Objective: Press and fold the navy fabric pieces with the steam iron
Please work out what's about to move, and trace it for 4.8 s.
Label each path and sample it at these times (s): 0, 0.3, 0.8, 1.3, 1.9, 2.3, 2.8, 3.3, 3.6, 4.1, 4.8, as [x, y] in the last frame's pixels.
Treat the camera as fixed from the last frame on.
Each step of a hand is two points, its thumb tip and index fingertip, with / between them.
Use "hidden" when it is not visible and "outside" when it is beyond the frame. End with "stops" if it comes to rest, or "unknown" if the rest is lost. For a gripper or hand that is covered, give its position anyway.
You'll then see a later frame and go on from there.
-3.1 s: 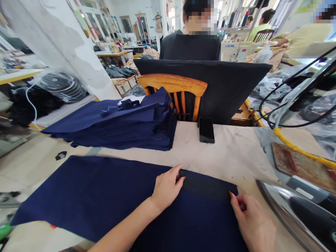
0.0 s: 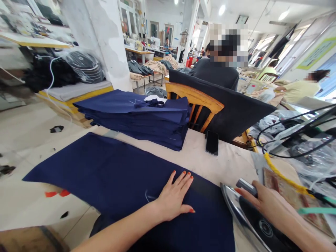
steam iron: hidden [214, 190] [203, 184] [211, 186] [210, 202] [210, 198] [215, 206] [216, 211] [210, 197] [207, 192] [213, 192]
left hand: [195, 211]/[194, 178] [178, 195]/[177, 167] [159, 181]/[161, 159] stops

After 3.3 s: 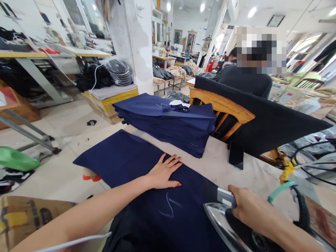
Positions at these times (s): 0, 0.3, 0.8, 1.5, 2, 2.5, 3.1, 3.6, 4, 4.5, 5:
steam iron: [243, 231] [235, 214] [232, 207] [237, 209] [234, 218] [279, 251] [235, 213] [273, 239] outside outside outside
right hand: [241, 207]/[234, 202] [231, 195]/[227, 192] [229, 187]/[227, 185] [232, 185]/[231, 183] [228, 195]/[225, 191] [286, 244]/[283, 239] [227, 187]/[228, 186] unknown

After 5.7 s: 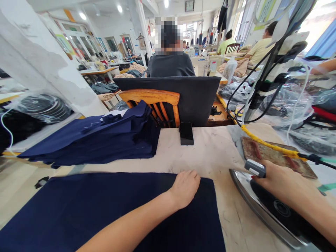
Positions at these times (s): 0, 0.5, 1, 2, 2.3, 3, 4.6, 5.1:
navy fabric panel with chalk mark: [116, 207] [116, 208] [115, 211] [114, 217] [116, 214] [119, 212] [113, 218] [113, 220]
left hand: [195, 182]/[196, 183] [200, 184]/[202, 181] [199, 186]/[201, 180] [199, 223]/[202, 222] [200, 220]/[204, 220] [202, 209]/[205, 209] [203, 251]/[205, 209] [154, 196]/[158, 184]
right hand: [256, 174]/[263, 175] [255, 172]/[263, 171] [209, 186]/[212, 192] [221, 192]/[222, 192] [225, 238]/[222, 228] [212, 221]/[214, 201] unknown

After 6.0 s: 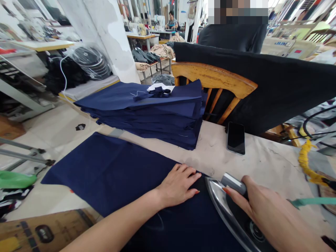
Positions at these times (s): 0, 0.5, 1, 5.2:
navy fabric panel with chalk mark: [143, 186] [143, 186] [143, 186] [155, 197]
left hand: [199, 192]/[202, 176] [190, 180]/[199, 168] [188, 180]/[200, 167] [225, 231]/[226, 220]
right hand: [230, 191]/[244, 197] [223, 184]/[240, 190] [222, 184]/[239, 189] unknown

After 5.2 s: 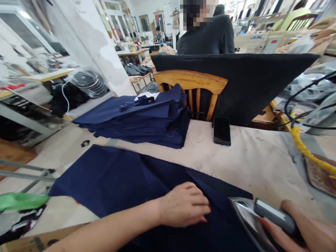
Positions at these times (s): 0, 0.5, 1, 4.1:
steam iron: hidden [235, 213] [217, 197] outside
navy fabric panel with chalk mark: [144, 196] [138, 189] [134, 187] [148, 190]
left hand: [207, 219]/[210, 209] [183, 180]/[189, 172] [179, 177]/[183, 175] [237, 220]/[242, 222]

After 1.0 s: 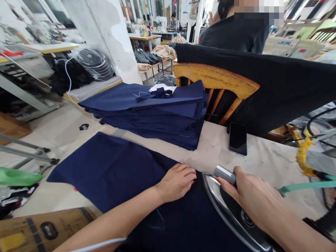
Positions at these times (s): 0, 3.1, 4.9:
steam iron: [242, 211] outside [255, 226]
navy fabric panel with chalk mark: [144, 185] [163, 193] [148, 186]
left hand: [194, 181]/[197, 179] [258, 237]/[261, 239] [195, 183]/[203, 176]
right hand: [221, 179]/[237, 185] outside [242, 199]/[257, 206]

